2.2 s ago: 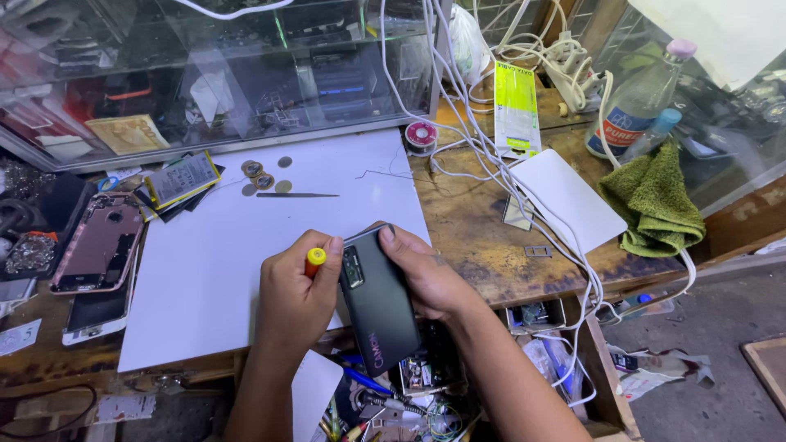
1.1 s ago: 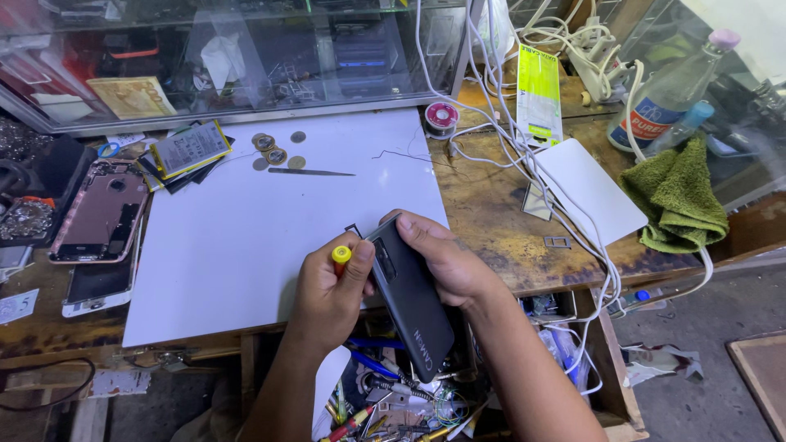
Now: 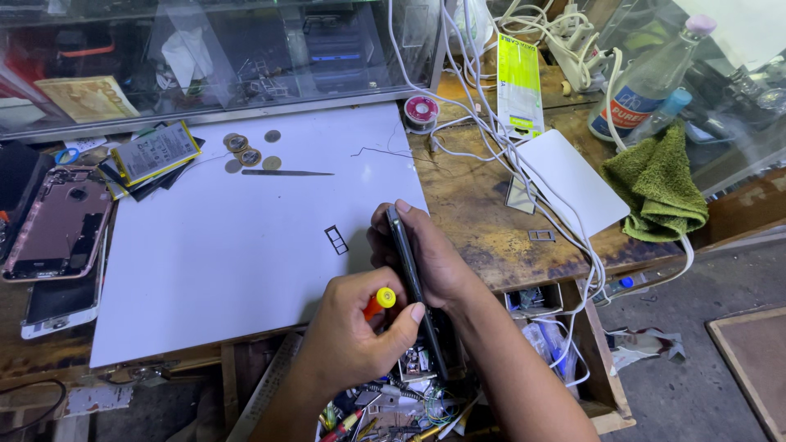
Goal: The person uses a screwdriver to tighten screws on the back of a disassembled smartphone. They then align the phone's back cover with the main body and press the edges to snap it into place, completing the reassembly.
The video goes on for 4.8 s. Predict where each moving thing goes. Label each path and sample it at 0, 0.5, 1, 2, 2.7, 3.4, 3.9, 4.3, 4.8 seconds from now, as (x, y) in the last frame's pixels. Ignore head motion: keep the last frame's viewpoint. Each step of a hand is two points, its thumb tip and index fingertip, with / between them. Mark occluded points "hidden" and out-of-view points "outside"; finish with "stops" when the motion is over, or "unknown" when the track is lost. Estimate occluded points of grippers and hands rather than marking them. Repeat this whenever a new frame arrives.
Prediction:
dark grey smartphone: (415, 290) (401, 291) (384, 302) (386, 286) (413, 277) (425, 268) (424, 268) (434, 268) (411, 253)
orange screwdriver with yellow cap: (378, 303) (355, 293) (314, 277) (326, 279) (409, 322) (418, 332) (418, 328) (429, 331) (390, 309)
left hand: (418, 313)/(404, 315) (393, 278)/(378, 299) (338, 249)/(322, 290) (358, 263)/(344, 290) (429, 301)/(396, 320) (440, 319)/(402, 332) (443, 313)/(401, 331) (462, 325)/(418, 332) (408, 310)/(379, 315)
right hand: (399, 201)/(379, 229) (396, 202)/(375, 228) (371, 219)/(362, 239) (399, 197)/(372, 224) (415, 190)/(399, 231) (438, 182)/(416, 212) (438, 182)/(416, 213) (433, 184)/(417, 226) (444, 181)/(404, 209)

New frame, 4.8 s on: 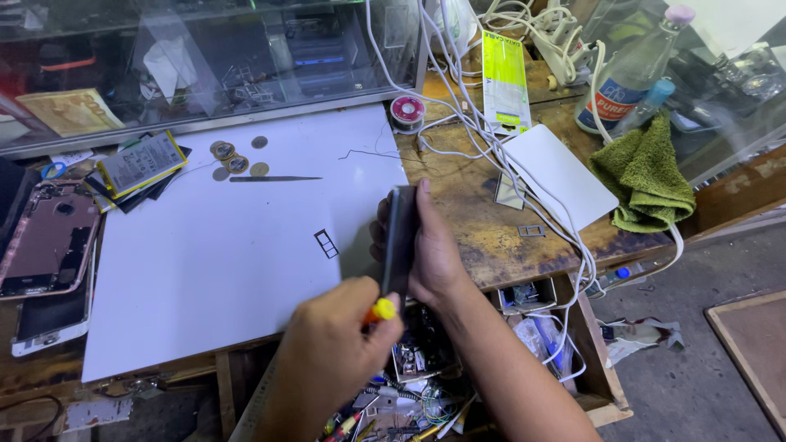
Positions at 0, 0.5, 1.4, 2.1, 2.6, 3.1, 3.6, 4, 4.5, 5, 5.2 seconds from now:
dark grey smartphone: (398, 255) (308, 214) (270, 208) (378, 199) (380, 198) (381, 203) (366, 216) (369, 235) (391, 247) (382, 251) (372, 247)
orange screwdriver with yellow cap: (377, 312) (276, 273) (248, 273) (344, 290) (354, 298) (364, 304) (333, 289) (332, 276) (358, 291) (347, 291) (334, 281)
left hand: (396, 313)/(366, 319) (296, 251)/(302, 282) (266, 249)/(286, 274) (376, 277)/(340, 305) (393, 284)/(346, 305) (392, 282)/(370, 299) (358, 261)/(333, 299) (358, 256)/(331, 287) (403, 306)/(381, 288) (375, 280)/(344, 302) (361, 266)/(339, 294)
right hand: (430, 183)/(390, 212) (369, 221)/(338, 256) (355, 231)/(353, 276) (401, 193)/(368, 208) (405, 191)/(369, 202) (413, 189)/(369, 212) (411, 191)/(362, 205) (405, 188)/(357, 200) (425, 183)/(387, 203) (423, 187)/(380, 205) (387, 206)/(368, 201)

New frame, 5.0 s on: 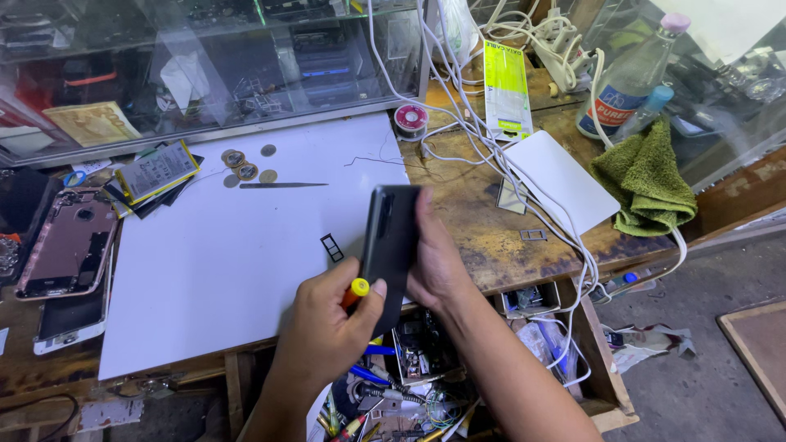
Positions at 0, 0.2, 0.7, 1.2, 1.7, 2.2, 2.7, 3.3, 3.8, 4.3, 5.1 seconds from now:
dark grey smartphone: (389, 255) (380, 252) (361, 242) (389, 239) (393, 236) (390, 236) (393, 237) (396, 236) (396, 236) (394, 236) (389, 237)
orange screwdriver with yellow cap: (355, 293) (343, 283) (336, 287) (275, 272) stops
left hand: (382, 283)/(351, 304) (368, 270)/(347, 296) (364, 266)/(355, 243) (259, 237)/(289, 230) (239, 226)/(279, 228) (241, 225)/(283, 226) stops
right hand: (429, 192)/(388, 210) (394, 211)/(376, 206) (371, 275)/(359, 190) (410, 244)/(349, 198) (417, 232)/(354, 188) (426, 205)/(346, 192) (431, 190)/(344, 194) (436, 192)/(344, 195) (433, 190)/(342, 196) (431, 193)/(343, 197) (418, 201)/(342, 197)

